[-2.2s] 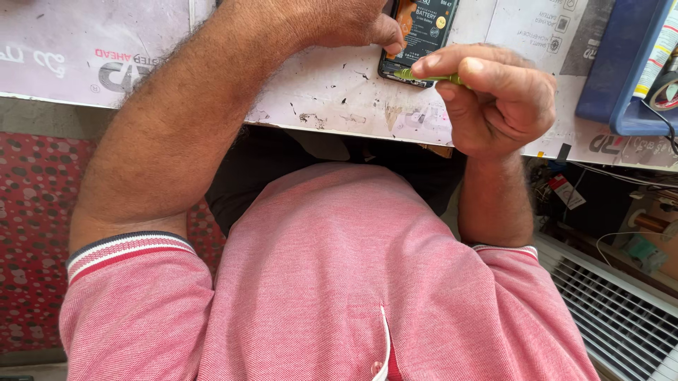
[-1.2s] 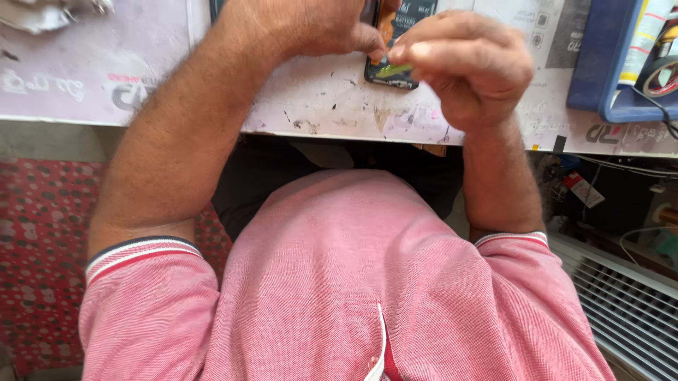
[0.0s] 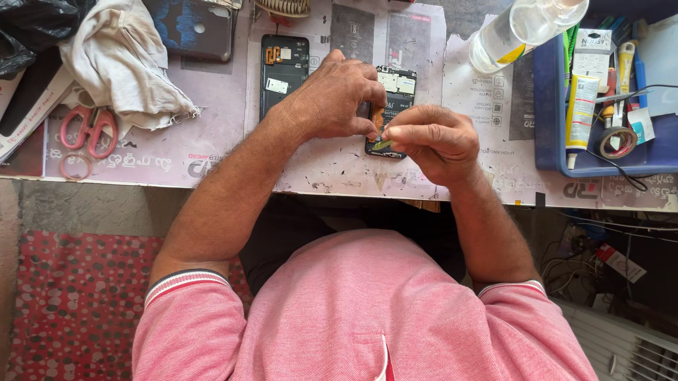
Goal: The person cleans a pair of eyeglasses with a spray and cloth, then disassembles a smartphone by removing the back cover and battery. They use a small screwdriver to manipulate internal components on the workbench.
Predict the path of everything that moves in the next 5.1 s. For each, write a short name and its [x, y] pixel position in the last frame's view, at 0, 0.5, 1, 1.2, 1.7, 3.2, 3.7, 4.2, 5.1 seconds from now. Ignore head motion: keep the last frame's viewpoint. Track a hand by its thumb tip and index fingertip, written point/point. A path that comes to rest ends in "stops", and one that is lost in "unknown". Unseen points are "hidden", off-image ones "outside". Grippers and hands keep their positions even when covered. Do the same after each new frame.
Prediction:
small green screwdriver: [386, 143] [386, 145] [384, 151] [385, 152] [381, 152] [384, 151] [385, 149] [400, 139] [444, 99]
left hand: [374, 142]/[380, 111] [376, 141]/[379, 111] [382, 141]/[381, 109] [382, 141]/[380, 112] [382, 140]/[378, 112] [382, 140]/[377, 112] [383, 140]/[376, 111] [372, 125]/[379, 117] unknown
right hand: [391, 146]/[391, 133] [393, 145]/[389, 133] [388, 152]/[387, 144] [387, 153]/[388, 145] [390, 154]/[389, 147] [390, 156]/[389, 143] [387, 152]/[388, 139] [410, 144]/[413, 122] [459, 102]/[485, 78]

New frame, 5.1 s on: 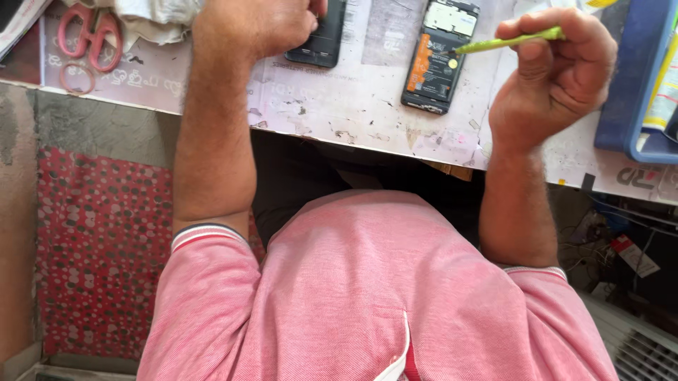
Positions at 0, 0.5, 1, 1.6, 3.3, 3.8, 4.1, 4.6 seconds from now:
small green screwdriver: [509, 42] [521, 63] [535, 63] [519, 38] [474, 49] [471, 50] stops
opened smartphone with exposed battery: [440, 56] [440, 56] [433, 71] [433, 77] hidden [430, 85] stops
right hand: [527, 48]/[571, 17] [534, 63]/[566, 32] [548, 65]/[589, 34] [532, 43]/[573, 8] [479, 51]/[497, 39] [474, 55]/[490, 32] [476, 51]/[490, 32] [474, 52]/[484, 37]

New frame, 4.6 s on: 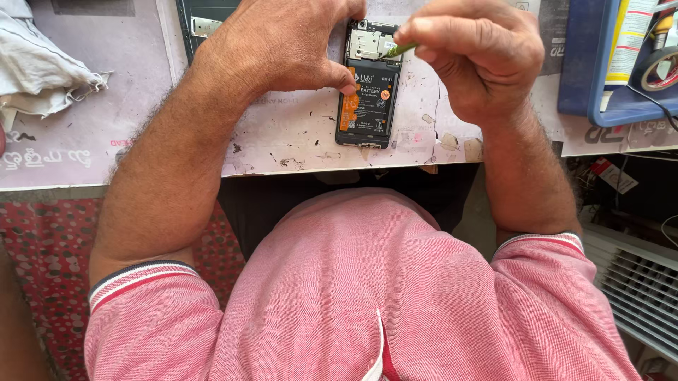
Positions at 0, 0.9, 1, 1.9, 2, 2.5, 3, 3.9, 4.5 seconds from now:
small green screwdriver: [400, 50] [402, 48] [398, 54] [399, 40] [402, 39] [404, 46] [408, 43] [420, 37] [416, 40]
left hand: [347, 89]/[352, 20] [363, 78]/[361, 46] [363, 81]/[361, 50] [365, 75]/[366, 46] stops
right hand: [408, 49]/[414, 33] [412, 56]/[417, 37] [412, 58]/[418, 39] [412, 39]/[415, 19] [411, 39]/[413, 16] [415, 48]/[420, 28] [415, 51]/[418, 21] [432, 38]/[440, 7] [422, 32]/[432, 10]

